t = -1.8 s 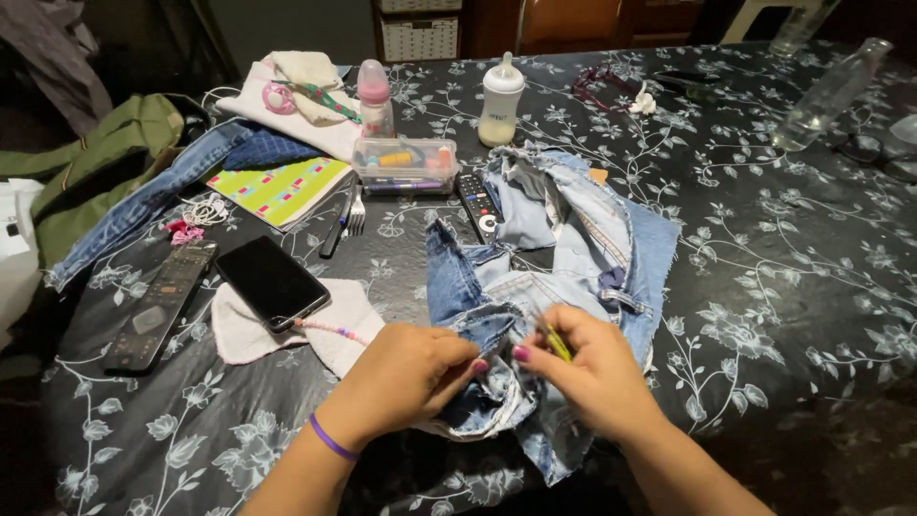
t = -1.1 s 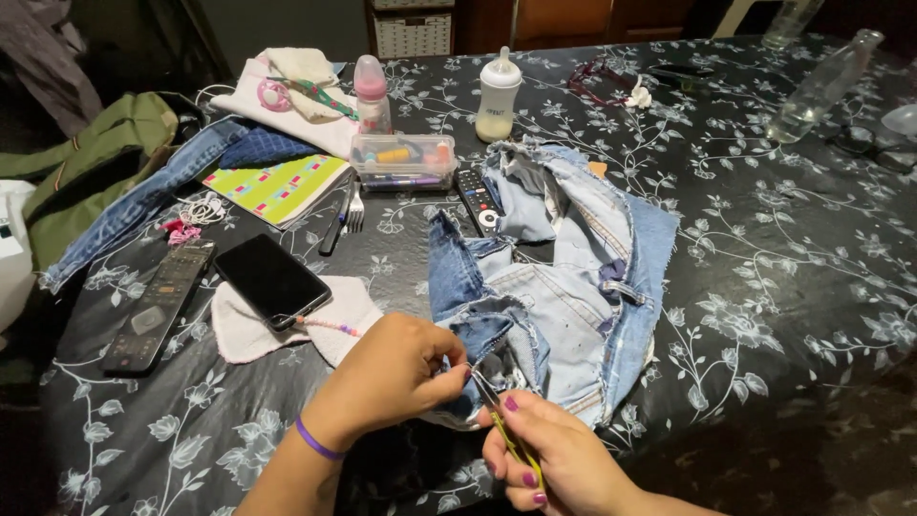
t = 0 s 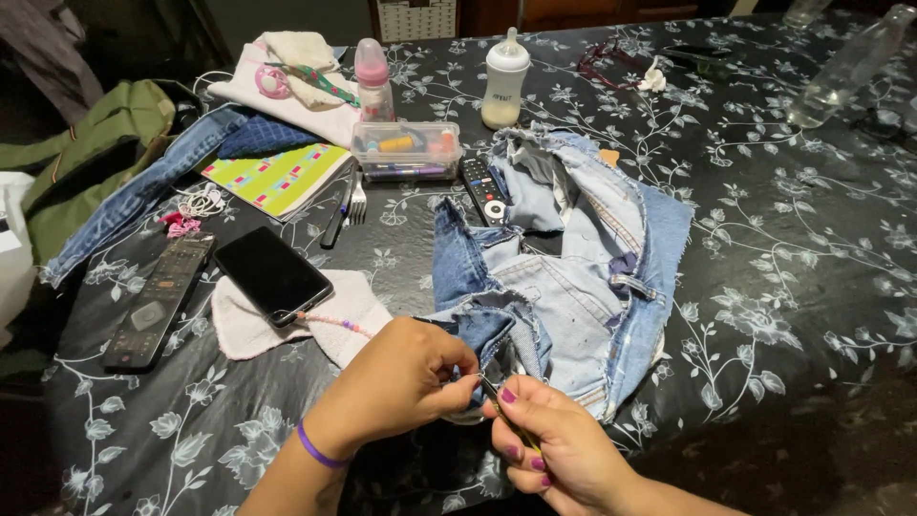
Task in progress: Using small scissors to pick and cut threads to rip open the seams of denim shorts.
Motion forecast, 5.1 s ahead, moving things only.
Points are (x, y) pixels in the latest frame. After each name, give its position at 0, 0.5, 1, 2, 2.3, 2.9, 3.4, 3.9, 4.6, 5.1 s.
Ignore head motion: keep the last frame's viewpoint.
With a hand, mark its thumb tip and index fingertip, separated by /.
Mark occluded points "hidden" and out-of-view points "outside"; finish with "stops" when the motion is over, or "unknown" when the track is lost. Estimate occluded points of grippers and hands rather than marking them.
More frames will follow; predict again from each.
small yellow thread scissors: (510, 416) (515, 412) (538, 408) (515, 428) (512, 418) (512, 418) (588, 405) (563, 435) (531, 433) (529, 434)
left hand: (478, 382)/(465, 386) (491, 383)/(472, 386) (459, 350)/(455, 357) (475, 391)/(461, 397) (474, 402)/(462, 406) (468, 408)/(463, 408) (427, 384)/(423, 390) (487, 411)/(492, 412) (497, 441)/(493, 434) (495, 442)/(492, 439)
right hand: (500, 392)/(497, 410) (505, 386)/(497, 403) (540, 386)/(518, 407) (512, 410)/(504, 432) (504, 397)/(495, 419) (504, 400)/(500, 421) (585, 388)/(589, 410) (548, 441)/(545, 440) (514, 422)/(542, 443) (511, 425)/(534, 435)

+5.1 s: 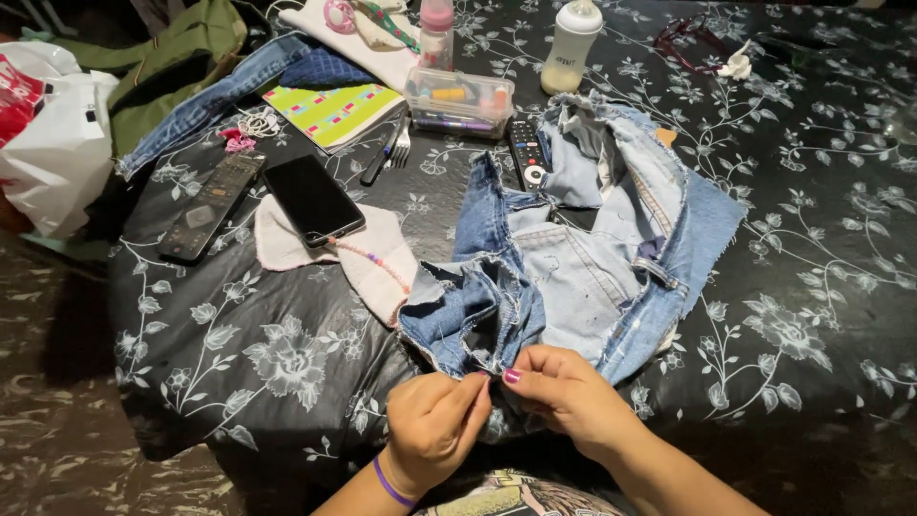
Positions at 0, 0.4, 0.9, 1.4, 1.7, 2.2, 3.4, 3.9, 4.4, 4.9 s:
small yellow thread scissors: (521, 387) (520, 386) (512, 372) (537, 394) (548, 386) (539, 375) (518, 330) (522, 336) (531, 336) (515, 350)
left hand: (486, 381)/(483, 378) (484, 387)/(484, 379) (495, 401)/(493, 388) (405, 371)/(422, 375) (384, 339)/(394, 316) (468, 359)/(470, 365) (462, 355)/(463, 359) (474, 356)/(476, 358) (438, 334)/(445, 334) (394, 326)/(394, 304)
right hand: (506, 375)/(527, 389) (505, 372)/(521, 387) (513, 364)/(512, 382) (543, 393)/(545, 410) (552, 383)/(548, 398) (510, 382)/(504, 351) (488, 334)/(514, 353) (490, 340)/(502, 354) (500, 335)/(505, 346) (487, 356)/(481, 350)

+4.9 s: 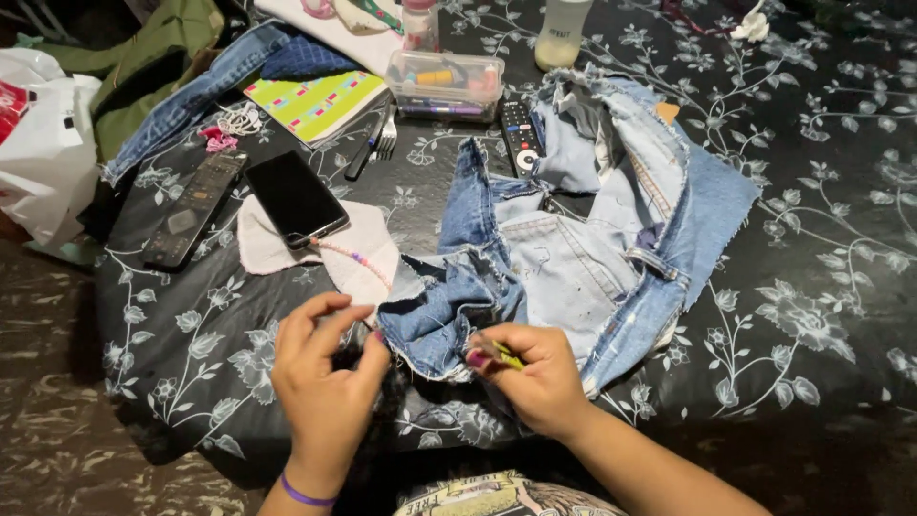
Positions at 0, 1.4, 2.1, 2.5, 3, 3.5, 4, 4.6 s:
light blue denim shorts: (567, 238) (597, 239) (558, 232) (560, 231) (571, 204) (593, 228) (574, 237) (569, 265)
small yellow thread scissors: (500, 353) hidden hidden (596, 361) (811, 167) (604, 399) (699, 332) (726, 151)
left hand: (369, 333)/(369, 310) (480, 319)/(492, 300) (445, 296)/(453, 283) (427, 319)/(435, 307) (424, 315)/(434, 303) (413, 325)/(424, 313) (417, 330)/(430, 319) (438, 278)/(458, 270)
right hand: (470, 360)/(465, 354) (478, 311)/(517, 342) (560, 293)/(610, 287) (522, 402)/(580, 357) (696, 182)/(762, 190) (570, 404)/(573, 385) (632, 333)/(656, 348) (636, 180)/(691, 171)

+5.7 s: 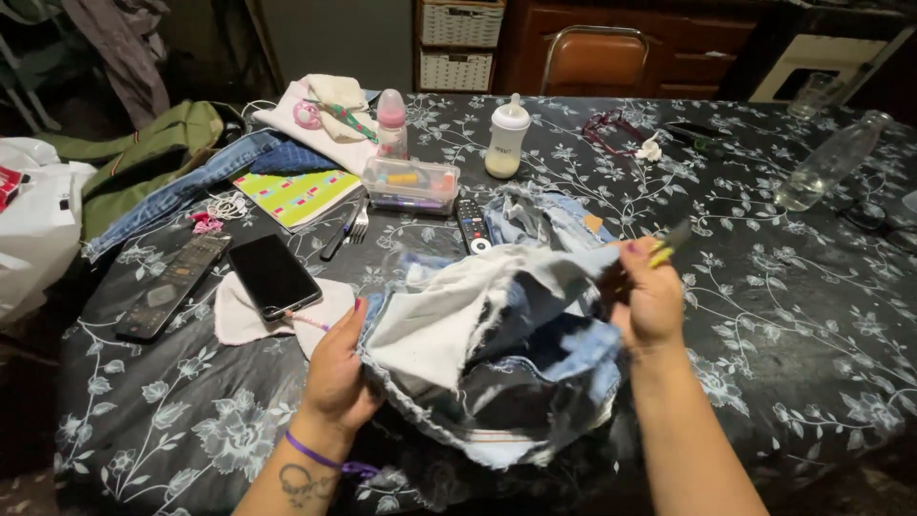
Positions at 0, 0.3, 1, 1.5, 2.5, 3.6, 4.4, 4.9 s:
light blue denim shorts: (502, 330) (507, 324) (518, 329) (512, 312) (504, 339) stops
small yellow thread scissors: (665, 249) (628, 304) (618, 314) (717, 313) (529, 415) (557, 388) (549, 384) (545, 379)
left hand: (368, 302)/(404, 291) (398, 347)/(395, 276) (470, 375)/(418, 338) (385, 311)/(388, 327) (422, 438)/(425, 387) (456, 447)/(439, 394) (439, 420)/(393, 376) (487, 417)/(482, 415)
right hand: (630, 246)/(632, 256) (561, 306)/(610, 312) (561, 304)/(595, 333) (629, 284)/(671, 317) (500, 435)/(519, 426) (504, 407)/(547, 405) (512, 404)/(543, 399) (510, 403)/(540, 398)

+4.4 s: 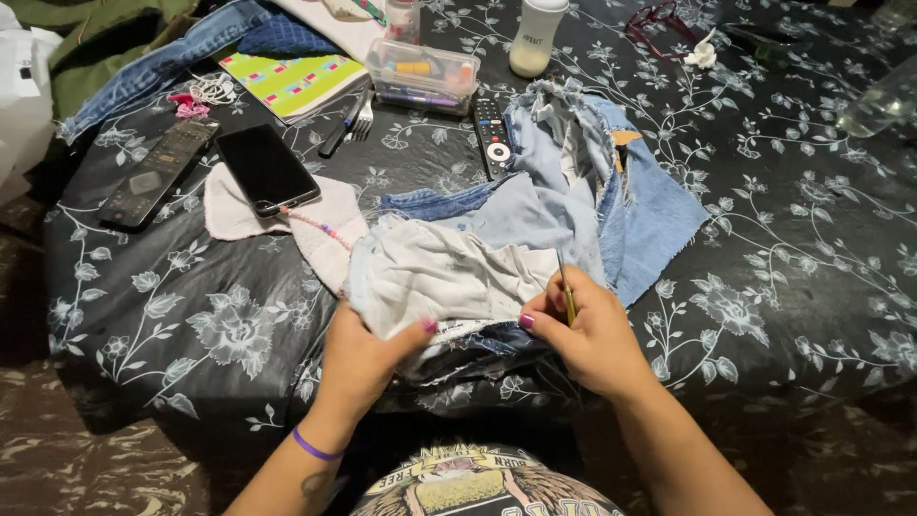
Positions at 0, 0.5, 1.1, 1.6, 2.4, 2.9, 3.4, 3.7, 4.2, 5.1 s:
light blue denim shorts: (527, 244) (530, 241) (533, 237) (535, 234) (527, 242) (528, 238) (529, 238) (531, 238) (517, 270) (499, 270)
small yellow thread scissors: (567, 297) (564, 291) (563, 292) (561, 294) (576, 389) (577, 363) (568, 394) (585, 343) (552, 498) (579, 331)
left hand: (447, 325)/(400, 280) (502, 323)/(496, 321) (488, 317)/(484, 314) (501, 326)/(503, 327) (487, 369)/(474, 348) (484, 369)/(473, 345) (502, 356)/(483, 357) (487, 372)/(495, 381) (458, 432)/(457, 388) (362, 409)/(367, 396)
right hand: (525, 316)/(560, 312) (524, 315)/(557, 310) (522, 318)/(553, 311) (521, 319)/(552, 314) (523, 374)/(571, 385) (528, 348)/(563, 360) (517, 372)/(563, 391) (533, 320)/(567, 278) (492, 487)/(531, 488) (532, 324)/(578, 332)

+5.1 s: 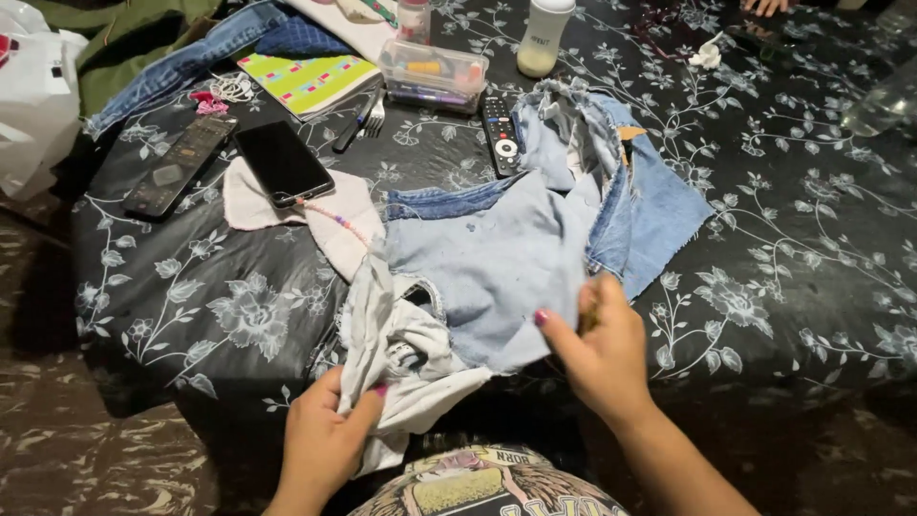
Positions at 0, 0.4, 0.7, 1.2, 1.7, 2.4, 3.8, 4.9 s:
light blue denim shorts: (509, 261) (511, 271) (515, 272) (517, 268) (530, 260) (529, 256) (530, 258) (520, 258)
small yellow thread scissors: (586, 318) (628, 353) (667, 330) (684, 286) (562, 340) (505, 309) (515, 406) (505, 406)
left hand: (374, 395)/(379, 384) (371, 386)/(354, 391) (337, 397)/(333, 385) (329, 379)/(323, 369) (515, 417)/(450, 401) (441, 402)/(435, 409) (464, 381)/(461, 384) (455, 382)/(453, 387)
right hand: (541, 312)/(585, 320) (593, 338)/(622, 356) (624, 321)/(652, 334) (643, 284)/(667, 295) (527, 331)/(551, 332) (521, 322)/(523, 311) (530, 396)/(520, 429) (513, 390)/(501, 424)

